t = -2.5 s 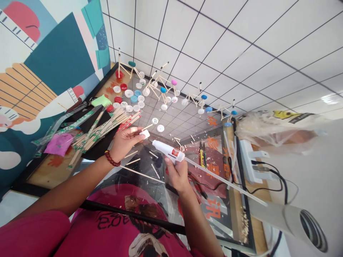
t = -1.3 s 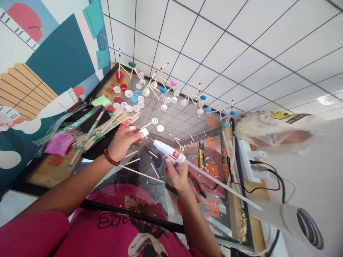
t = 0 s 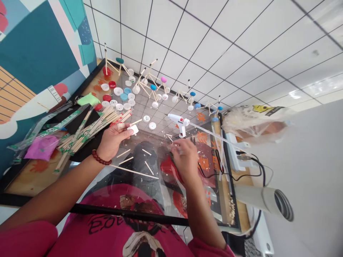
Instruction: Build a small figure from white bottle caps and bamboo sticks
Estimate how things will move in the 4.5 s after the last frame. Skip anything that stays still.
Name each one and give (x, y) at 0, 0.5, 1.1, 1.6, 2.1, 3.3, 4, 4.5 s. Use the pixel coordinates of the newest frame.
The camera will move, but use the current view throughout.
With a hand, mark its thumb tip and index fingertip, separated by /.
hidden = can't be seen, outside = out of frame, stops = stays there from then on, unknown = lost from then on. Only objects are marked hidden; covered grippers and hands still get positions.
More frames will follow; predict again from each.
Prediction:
white bottle cap with attached stick: (133, 129) (132, 130) (133, 129) (140, 138) stops
short bamboo stick: (146, 152) (149, 152) (151, 152) (147, 144) stops
left hand: (134, 131)/(131, 127) (133, 132)/(131, 126) (134, 132)/(131, 126) (142, 139)/(139, 134) stops
right hand: (173, 144)/(171, 143) (145, 151)/(144, 153) (155, 151)/(150, 152) (151, 146)/(147, 145) (152, 145)/(148, 146) (152, 145)/(150, 141) (151, 145)/(148, 145) (153, 145)/(149, 147)

